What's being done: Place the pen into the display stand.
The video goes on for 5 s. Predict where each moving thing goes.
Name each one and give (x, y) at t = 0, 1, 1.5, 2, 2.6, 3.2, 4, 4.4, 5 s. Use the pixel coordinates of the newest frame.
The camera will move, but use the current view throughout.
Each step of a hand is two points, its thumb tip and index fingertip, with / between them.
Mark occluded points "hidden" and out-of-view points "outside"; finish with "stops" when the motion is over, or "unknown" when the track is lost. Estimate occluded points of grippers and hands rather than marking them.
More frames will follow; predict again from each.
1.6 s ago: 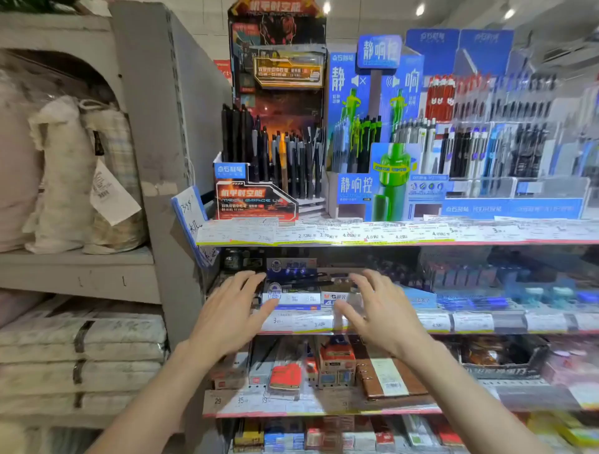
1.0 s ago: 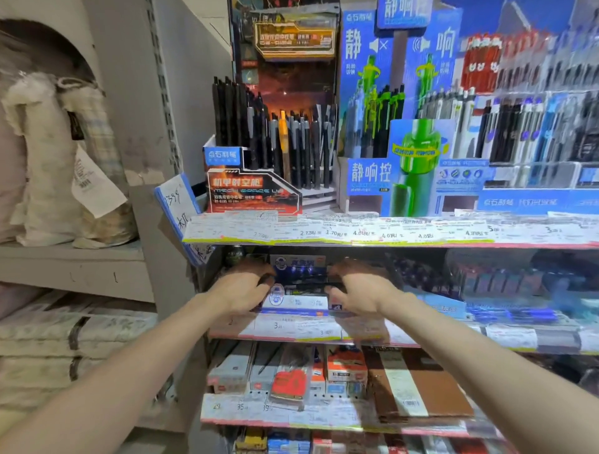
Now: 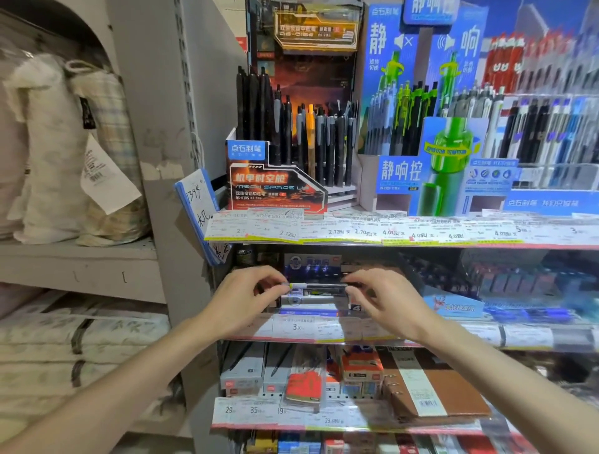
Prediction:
black and grey pen: (316, 286) (342, 185) (332, 127) (322, 141) (321, 145) stops
left hand: (288, 287)/(289, 285) (309, 188)/(313, 180) (295, 194)/(307, 166) (289, 196)/(306, 164) (282, 190)/(302, 159) (276, 227)/(278, 203) (277, 294)/(275, 282) (276, 293)/(273, 281) (284, 287)/(283, 268)
right hand: (348, 287)/(343, 281) (336, 201)/(333, 194) (328, 113)/(334, 110) (319, 134)/(324, 132) (324, 146)/(329, 157) (338, 208)/(344, 192) (358, 287)/(358, 285) (349, 272)/(337, 262) (354, 286)/(341, 277)

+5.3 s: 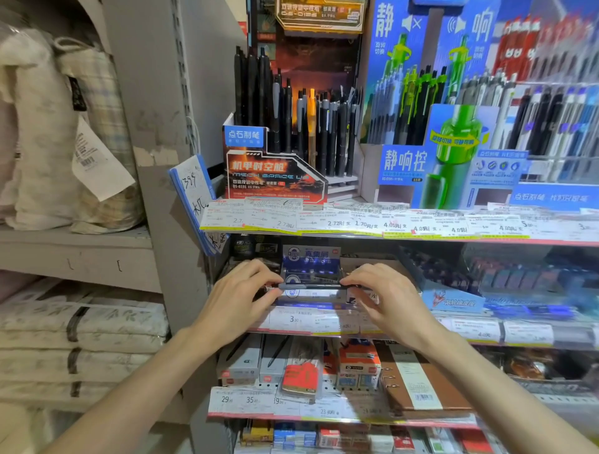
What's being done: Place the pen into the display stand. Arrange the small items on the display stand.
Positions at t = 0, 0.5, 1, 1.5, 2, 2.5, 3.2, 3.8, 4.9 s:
black and grey pen: (314, 286) (316, 248) (351, 170) (324, 132) (323, 134) (322, 131) (345, 138) hidden hidden
black wrapped eraser: hidden hidden hidden hidden hidden hidden hidden (323, 283) (310, 282)
left hand: (280, 289)/(279, 282) (286, 252)/(286, 244) (303, 179)/(306, 162) (286, 180)/(305, 157) (282, 181)/(307, 156) (281, 180)/(305, 157) (274, 251)/(276, 230) (274, 309)/(277, 295) (251, 293)/(256, 286)
right hand: (354, 293)/(343, 283) (354, 257)/(347, 244) (348, 175)/(348, 172) (332, 103)/(337, 103) (321, 131)/(327, 140) (320, 139)/(326, 152) (374, 249)/(375, 233) (359, 312)/(359, 308) (315, 283)/(312, 282)

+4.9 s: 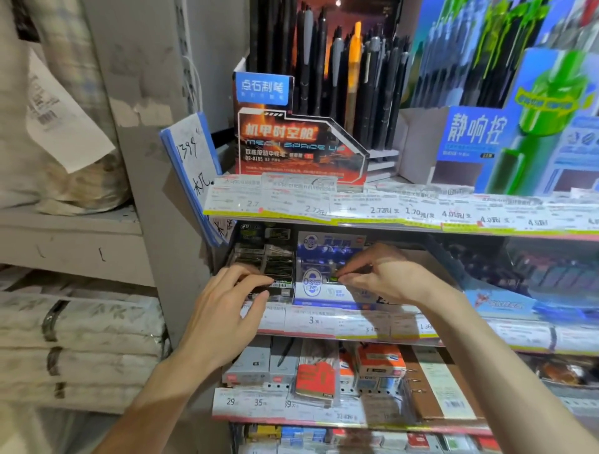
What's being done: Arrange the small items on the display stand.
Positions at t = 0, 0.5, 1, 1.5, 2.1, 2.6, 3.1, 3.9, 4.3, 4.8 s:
black wrapped eraser: (334, 278) (331, 265) (272, 256) (273, 261) (279, 252) (279, 252) hidden hidden hidden hidden
black wrapped eraser: hidden hidden hidden hidden (339, 272) (334, 266) (278, 258) (275, 259) (279, 257) hidden
left hand: (265, 291)/(270, 281) (265, 289)/(271, 281) (261, 292)/(272, 279) (259, 291)/(271, 279) (269, 281)/(270, 277) (269, 281)/(272, 278) (269, 281)/(272, 278) (267, 283)/(270, 279) (281, 290)/(281, 277) (322, 301)/(313, 280)
right hand: (340, 278)/(335, 276) (340, 263)/(334, 261) (274, 256)/(274, 259) (276, 265)/(278, 273) (347, 268)/(340, 267) (344, 265)/(334, 262) (284, 252)/(280, 255) (291, 255)/(278, 256) (349, 264)/(342, 255) (435, 306)/(435, 306)

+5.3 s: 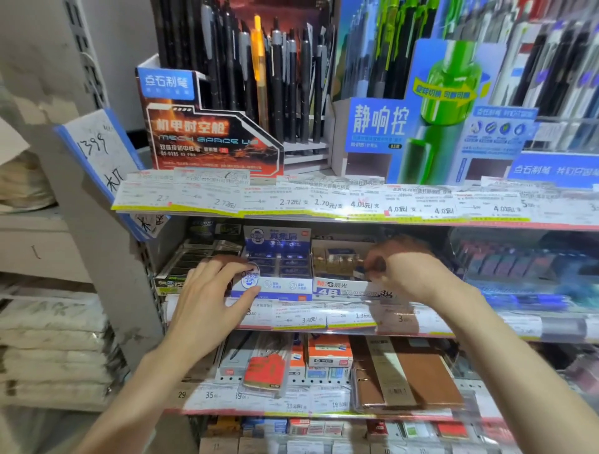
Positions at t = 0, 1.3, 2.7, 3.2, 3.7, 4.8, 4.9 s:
blue wrapped eraser: (371, 268) (296, 264) (295, 256) (285, 270) stops
blue wrapped eraser: (342, 256) hidden hidden hidden (328, 251) (299, 252) (287, 257)
right hand: (367, 272)/(365, 271) (296, 268)/(289, 265) (301, 253)/(298, 251) (288, 269)/(291, 273) (317, 254)/(312, 244) (304, 250)/(300, 247) (293, 252)/(288, 252)

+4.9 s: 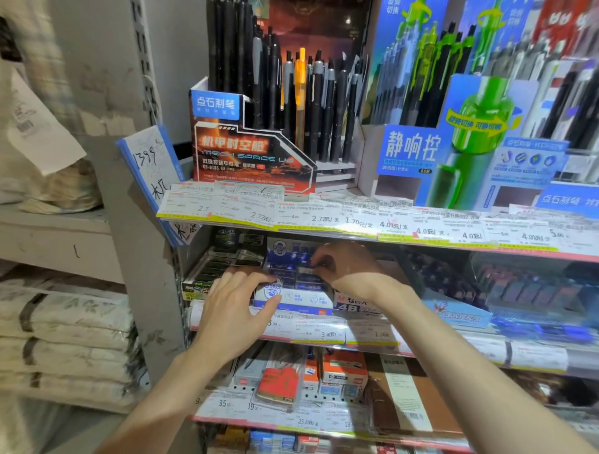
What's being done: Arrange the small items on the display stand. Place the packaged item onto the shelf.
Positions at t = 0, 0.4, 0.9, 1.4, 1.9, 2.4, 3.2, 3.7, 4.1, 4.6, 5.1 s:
clear compass set case with red label: (282, 376) (282, 376) (282, 376) (282, 376) (282, 376) (282, 376) (301, 397) outside outside outside (473, 450)
left hand: (276, 296)/(271, 282) (275, 295)/(270, 282) (274, 295)/(269, 282) (277, 314)/(276, 298) (284, 417)/(288, 407) (263, 385)/(258, 392) (289, 432)/(289, 430) outside outside outside outside
right hand: (315, 266)/(310, 266) (320, 272)/(320, 285) (306, 278)/(308, 284) (363, 299)/(362, 281) (382, 446)/(374, 438) (302, 396)/(299, 409) (320, 435)/(317, 435) outside outside outside outside

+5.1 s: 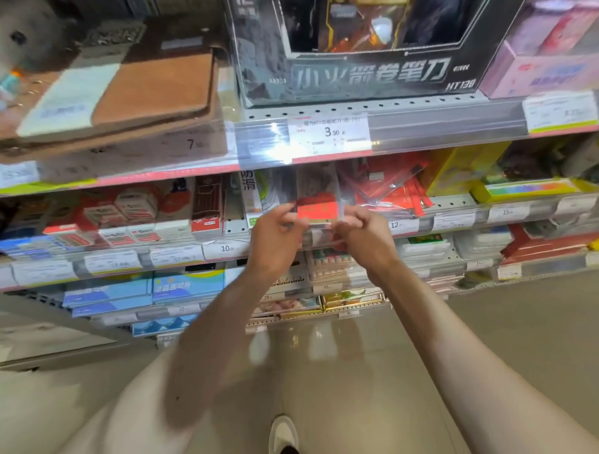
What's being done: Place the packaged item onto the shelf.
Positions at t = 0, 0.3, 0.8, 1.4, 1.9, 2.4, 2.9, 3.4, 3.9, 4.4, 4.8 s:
clear compass set case with red label: (316, 195) (310, 191) (312, 191) (312, 207) stops
left hand: (304, 219)/(297, 205) (303, 214)/(294, 205) (298, 212)/(298, 206) (278, 279)/(277, 258) (71, 304)/(89, 274) outside outside outside outside outside outside
right hand: (339, 230)/(329, 225) (333, 213)/(331, 204) (335, 217)/(332, 224) (341, 283)/(345, 271) (271, 300)/(271, 282) outside outside outside outside outside outside

